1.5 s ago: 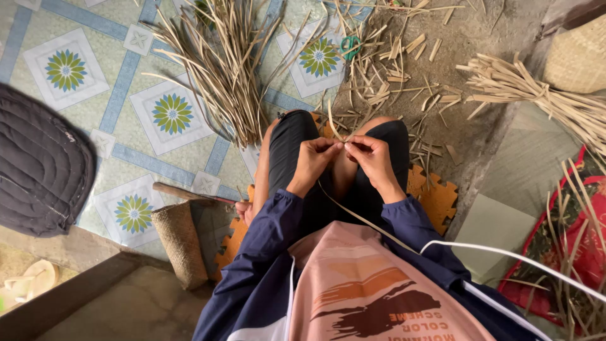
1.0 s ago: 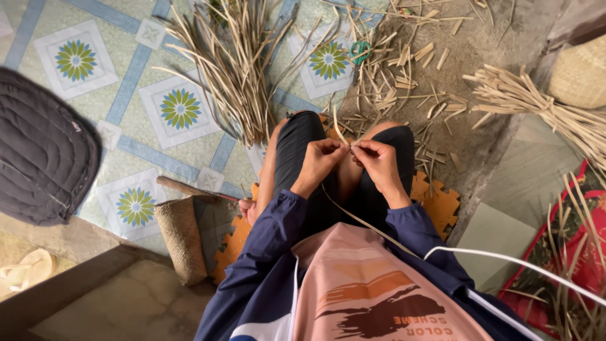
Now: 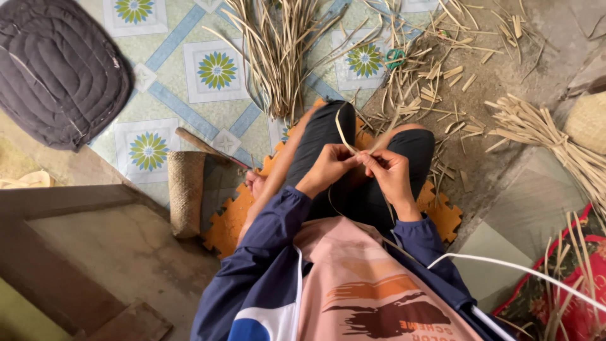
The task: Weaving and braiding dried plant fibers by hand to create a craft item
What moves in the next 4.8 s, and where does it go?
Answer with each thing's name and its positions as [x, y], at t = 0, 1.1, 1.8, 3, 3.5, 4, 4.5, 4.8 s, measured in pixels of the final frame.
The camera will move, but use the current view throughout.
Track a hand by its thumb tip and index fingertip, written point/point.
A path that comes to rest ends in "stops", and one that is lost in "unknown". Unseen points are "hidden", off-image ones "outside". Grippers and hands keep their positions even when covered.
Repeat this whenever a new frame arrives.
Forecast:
interlaced dried fiber strips: [358, 153] [248, 182] [291, 168] [309, 133] [338, 139] [346, 142] [368, 125] [362, 127]
single dried fiber strip: hidden [293, 94] [307, 76] [412, 101] [357, 147] [364, 153] [383, 143] [384, 140]
left hand: [367, 158]/[363, 158] [173, 190]/[184, 195] [293, 172]/[294, 171] [312, 133]/[311, 136] [338, 137]/[336, 141] [344, 142]/[344, 139] [371, 124]/[372, 124] [365, 124]/[364, 122]
right hand: [362, 154]/[362, 155] [292, 101]/[296, 106] [302, 88]/[301, 95] [381, 127]/[391, 122] [340, 145]/[337, 143] [345, 150]/[346, 143] [367, 135]/[372, 126] [359, 130]/[362, 126]

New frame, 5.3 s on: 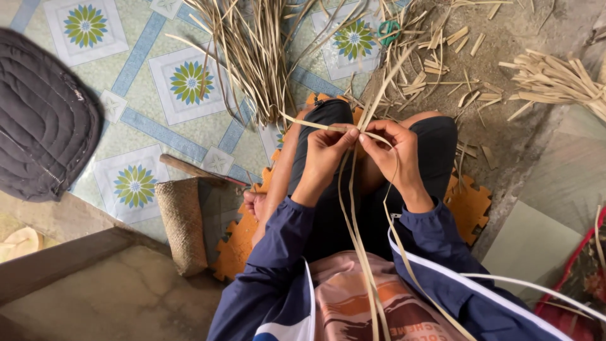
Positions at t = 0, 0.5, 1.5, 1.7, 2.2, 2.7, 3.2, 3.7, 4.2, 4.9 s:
interlaced dried fiber strips: [359, 132] [340, 142] [363, 144] [364, 144] [361, 146] [352, 146] stops
single dried fiber strip: [386, 144] [468, 145] hidden hidden hidden hidden hidden hidden hidden hidden
left hand: [362, 128]/[360, 133] [349, 134]/[351, 130] [365, 145]/[364, 145] [365, 145]/[364, 146] [364, 148]/[362, 148] [355, 150]/[354, 149] [357, 153]/[356, 150] [359, 153]/[360, 149] [359, 152]/[357, 152] [358, 160]/[358, 154]
right hand: [359, 137]/[364, 128] [477, 131]/[476, 130] [364, 144]/[368, 142] [366, 146]/[370, 147] [363, 143]/[365, 147] [354, 146]/[352, 147] [355, 149]/[356, 149] [356, 150]/[359, 146] [352, 148]/[355, 151] [349, 147]/[352, 143]

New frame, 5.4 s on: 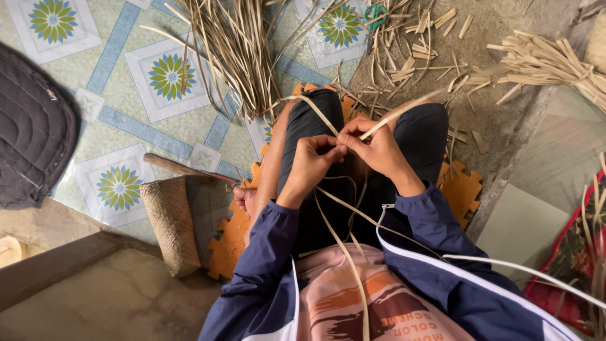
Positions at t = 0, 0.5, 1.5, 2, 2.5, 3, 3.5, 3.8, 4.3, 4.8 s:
interlaced dried fiber strips: [341, 141] [338, 139] [316, 139] [326, 142] [335, 147] [304, 151] [325, 145] [310, 150] stops
single dried fiber strip: hidden hidden hidden [203, 81] [203, 81] [203, 81] [215, 91] [210, 111] hidden hidden
left hand: [348, 149]/[347, 145] [339, 138]/[337, 136] [316, 139]/[313, 140] [328, 143]/[325, 139] [338, 150]/[334, 148] [306, 152]/[309, 153] [324, 154]/[322, 152] [325, 157]/[323, 157] [313, 144]/[314, 146] [313, 147]/[313, 150]
right hand: [339, 136]/[341, 136] [340, 145]/[339, 145] [357, 142]/[356, 124] [328, 146]/[327, 146] [336, 149]/[339, 149] [279, 113]/[277, 110] [244, 133]/[239, 124] [229, 119]/[231, 124] unknown

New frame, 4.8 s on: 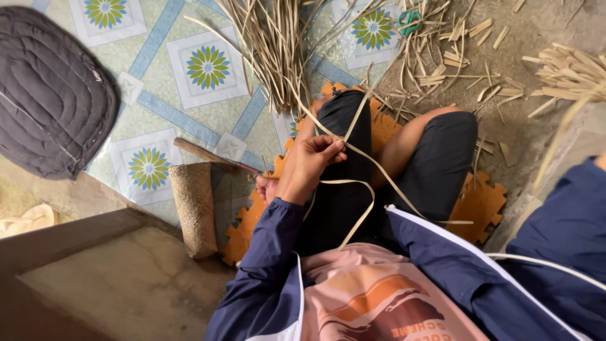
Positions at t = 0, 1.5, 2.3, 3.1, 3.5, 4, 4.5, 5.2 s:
interlaced dried fiber strips: [344, 142] [351, 142] [349, 136] [351, 133] [363, 107] [374, 94] [369, 101] [364, 108]
left hand: [344, 142]/[343, 146] [350, 140]/[349, 145] [348, 134]/[347, 137] [351, 131]/[351, 136] [357, 106]/[351, 110] [370, 93]/[372, 98] [373, 102]/[369, 106] [365, 111]/[366, 112]

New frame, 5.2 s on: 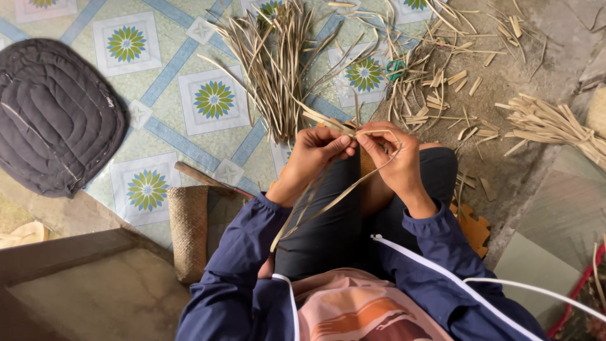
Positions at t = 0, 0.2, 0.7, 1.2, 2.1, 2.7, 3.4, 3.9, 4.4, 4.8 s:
interlaced dried fiber strips: [352, 135] [352, 136] [353, 139] [354, 141] [355, 146] [356, 151] [357, 154] [358, 154] [362, 158] [364, 161]
left hand: [353, 138]/[354, 139] [353, 138]/[353, 141] [362, 143]/[360, 146] [358, 148]/[356, 148] [358, 146]/[355, 155] [354, 161]/[360, 157] [359, 161]/[358, 161] [359, 155]/[361, 163] [367, 161]/[363, 171] [370, 165]/[366, 171]
right hand: [357, 136]/[360, 134] [358, 138]/[356, 136] [357, 140]/[360, 138] [357, 140]/[357, 138] [360, 147]/[382, 116] [356, 149]/[360, 147] [357, 154]/[361, 153] [361, 157]/[363, 158] [364, 158]/[363, 159] [369, 158]/[370, 163]

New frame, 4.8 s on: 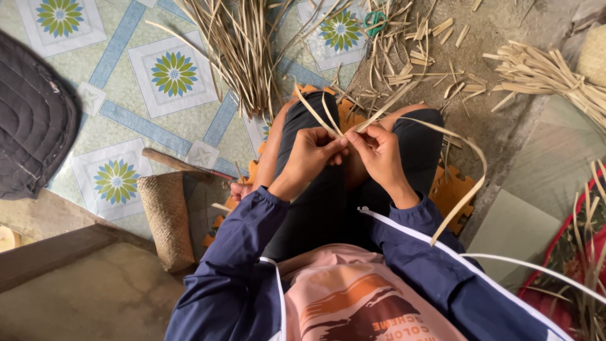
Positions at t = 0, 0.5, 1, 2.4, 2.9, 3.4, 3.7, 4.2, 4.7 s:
interlaced dried fiber strips: [344, 136] [253, 90] [170, 218] [322, 128] [339, 112] [323, 145] [326, 144] [329, 127] [332, 120]
left hand: [350, 140]/[346, 147] [252, 99]/[253, 100] [170, 217]/[175, 222] [320, 129]/[319, 133] [340, 112]/[336, 117] [324, 143]/[321, 149] [328, 146]/[325, 149] [330, 126]/[329, 129] [331, 129]/[328, 127]
right hand: [349, 132]/[351, 138] [398, 150]/[390, 159] [309, 163]/[291, 155] unknown

